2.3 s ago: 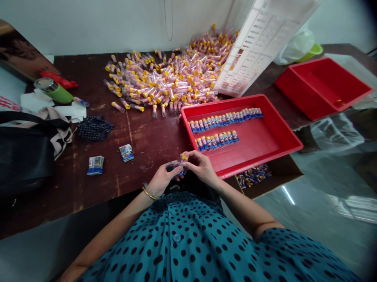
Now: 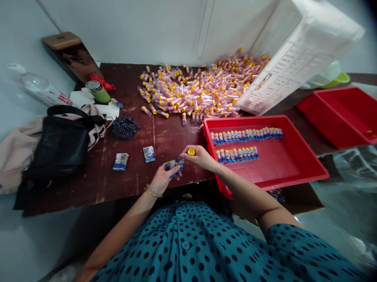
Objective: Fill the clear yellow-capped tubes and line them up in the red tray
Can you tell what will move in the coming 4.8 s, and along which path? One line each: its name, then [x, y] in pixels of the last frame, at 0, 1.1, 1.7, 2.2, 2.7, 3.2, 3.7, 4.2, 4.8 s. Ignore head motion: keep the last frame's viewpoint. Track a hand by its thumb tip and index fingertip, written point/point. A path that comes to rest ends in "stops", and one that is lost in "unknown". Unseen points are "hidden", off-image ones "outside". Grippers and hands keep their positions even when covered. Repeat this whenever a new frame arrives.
stack of blue printed label sleeves: [171, 168] [172, 168] [175, 170] [175, 170] [185, 174] [193, 172] [185, 174] [174, 168] [148, 164]
clear yellow-capped tube: [191, 152] [201, 149] [198, 162] [197, 158] [196, 170] [206, 170] [262, 148] [260, 151] [260, 151]
left hand: [181, 166]/[180, 165] [186, 174]/[179, 173] [186, 172]/[184, 173] [187, 177]/[182, 175] [195, 172]/[195, 174] [202, 171]/[202, 171] [193, 168]/[193, 171] [182, 166]/[182, 165] [156, 158]/[156, 159]
right hand: [180, 156]/[183, 158] [203, 143]/[197, 136] [190, 163]/[191, 165] [200, 155]/[200, 146] [197, 169]/[198, 165] [211, 166]/[209, 161] [260, 142]/[262, 140] [178, 118]/[178, 113] [166, 125]/[165, 122]

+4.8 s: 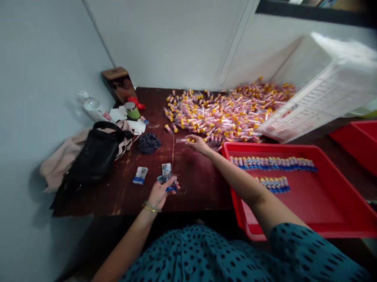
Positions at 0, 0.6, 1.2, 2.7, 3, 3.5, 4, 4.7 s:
stack of blue printed label sleeves: [168, 183] [194, 188] [195, 193] [204, 201] [208, 202] [211, 200] [215, 200] [207, 198]
clear yellow-capped tube: [187, 140] [212, 180] [215, 186] [212, 198] [213, 201] [289, 178] [295, 182] [293, 183]
clear yellow-capped tube: [192, 142] [221, 182] [236, 183] [232, 200] [232, 205] hidden hidden [231, 191]
left hand: [177, 178]/[176, 178] [206, 191]/[203, 191] [209, 202]/[202, 199] [216, 202]/[214, 202] [221, 202]/[217, 203] [221, 196]/[221, 194] [227, 198]/[224, 200] [219, 200]/[217, 200]
right hand: [188, 145]/[186, 142] [211, 185]/[212, 185] [225, 183]/[221, 177] [221, 198]/[219, 193] [222, 206]/[220, 197] [292, 174]/[288, 178] [294, 173]/[289, 168] [223, 190]/[222, 191]

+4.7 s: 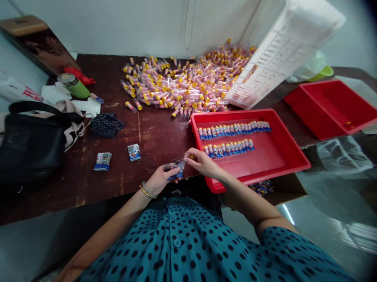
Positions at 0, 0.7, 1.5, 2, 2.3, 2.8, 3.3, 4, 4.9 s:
stack of blue printed label sleeves: [171, 170] [171, 169] [181, 169] [179, 168] [167, 170] [142, 170] [133, 160] [160, 161] [163, 164]
clear yellow-capped tube: [191, 158] [190, 158] [190, 168] [261, 135] [255, 129] [257, 143] stops
clear yellow-capped tube: hidden hidden hidden hidden hidden hidden [144, 102] [178, 152] [184, 150]
clear yellow-capped tube: hidden hidden hidden hidden hidden hidden [156, 101] [184, 153] [200, 144]
left hand: [182, 169]/[181, 169] [186, 176]/[179, 175] [193, 171]/[192, 169] [189, 163]/[189, 161] [176, 164]/[177, 167] [148, 164]/[153, 163] [138, 151]/[143, 153] [174, 162]/[170, 162] [177, 168]/[173, 167]
right hand: [185, 159]/[185, 161] [194, 148]/[190, 142] [193, 168]/[194, 165] [257, 132]/[260, 128] [246, 124]/[247, 123] [163, 110]/[161, 111] [155, 107]/[152, 104] [173, 158]/[175, 159] [191, 141]/[189, 139]

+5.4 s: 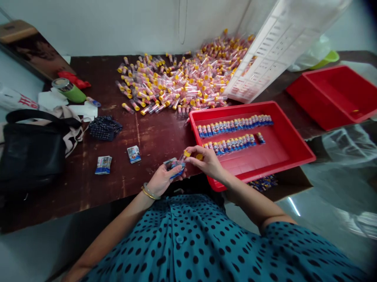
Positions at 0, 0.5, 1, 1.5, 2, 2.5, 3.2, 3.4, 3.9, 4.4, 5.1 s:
stack of blue printed label sleeves: [173, 167] [187, 163] [194, 162] [190, 164] [191, 158] [187, 159] [188, 159] [186, 159] [190, 161] [194, 161] [176, 164]
clear yellow-capped tube: [183, 161] [202, 160] [258, 133] [260, 133] [265, 134] [265, 134] [265, 134] [265, 134] [265, 134] [265, 134] hidden
clear yellow-capped tube: [199, 157] [212, 159] [212, 157] [212, 155] [212, 154] [219, 141] [211, 146] [220, 138] [206, 151] [206, 159] [265, 130]
left hand: [184, 167]/[185, 165] [199, 165]/[198, 164] [204, 158]/[204, 161] [199, 160]/[198, 159] [205, 158]/[201, 158] [201, 162]/[194, 163] [202, 162]/[197, 164] [201, 165]/[194, 165] [203, 164]/[200, 163] [207, 163]/[205, 161] [186, 160]/[187, 159]
right hand: [186, 159]/[187, 154] [200, 160]/[198, 156] [257, 129]/[256, 127] [261, 128]/[264, 131] [206, 153]/[206, 155] [220, 136]/[215, 133] [211, 144]/[209, 147] [224, 136]/[217, 131] [207, 150]/[211, 146] [206, 160]/[208, 158] [265, 127]/[264, 127]

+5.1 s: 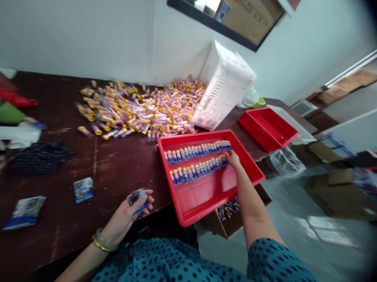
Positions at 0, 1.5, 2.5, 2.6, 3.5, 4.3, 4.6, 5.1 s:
stack of blue printed label sleeves: [138, 202] [68, 228] [102, 219] [100, 220] [105, 219] [127, 220] [133, 215] [144, 202]
clear yellow-capped tube: hidden [111, 168] [111, 211] [108, 209] [118, 203] [138, 209] [141, 215] [154, 201]
clear yellow-capped tube: hidden [128, 165] [138, 200] [144, 192] [158, 178] [164, 197] [164, 206] [175, 206]
left hand: [150, 197]/[152, 193] [79, 216]/[89, 212] [117, 216]/[121, 213] [116, 218]/[119, 215] [123, 224]/[117, 220] [141, 215]/[146, 214] [148, 212]/[150, 213] [155, 199]/[159, 198]
right hand: [227, 154]/[227, 154] [122, 169]/[124, 166] [124, 206]/[125, 203] [132, 197]/[131, 190] [142, 183]/[141, 177] [149, 202]/[151, 196] [149, 214]/[150, 205] [162, 206]/[164, 189]

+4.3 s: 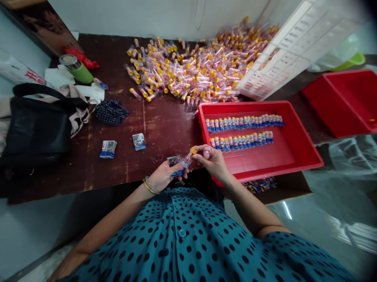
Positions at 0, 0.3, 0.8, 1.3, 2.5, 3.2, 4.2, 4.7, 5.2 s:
stack of blue printed label sleeves: [176, 165] [181, 162] [190, 154] [190, 151] [192, 154] [192, 149] [185, 155] [192, 157] [197, 155]
clear yellow-capped tube: [189, 157] [190, 162] [197, 154] [197, 153] hidden [280, 137] stops
clear yellow-capped tube: [206, 154] [207, 161] [217, 163] [205, 171] hidden [226, 141] [214, 141] [205, 154] [210, 155]
left hand: [187, 163]/[188, 165] [194, 162]/[194, 164] [201, 153]/[202, 154] [201, 151]/[201, 148] [202, 149]/[201, 151] [205, 150]/[201, 149] [201, 161]/[194, 161] [206, 157]/[205, 159] [212, 157]/[210, 159]
right hand: [194, 155]/[193, 151] [195, 164]/[193, 158] [205, 161]/[207, 147] [201, 169]/[205, 153] unknown

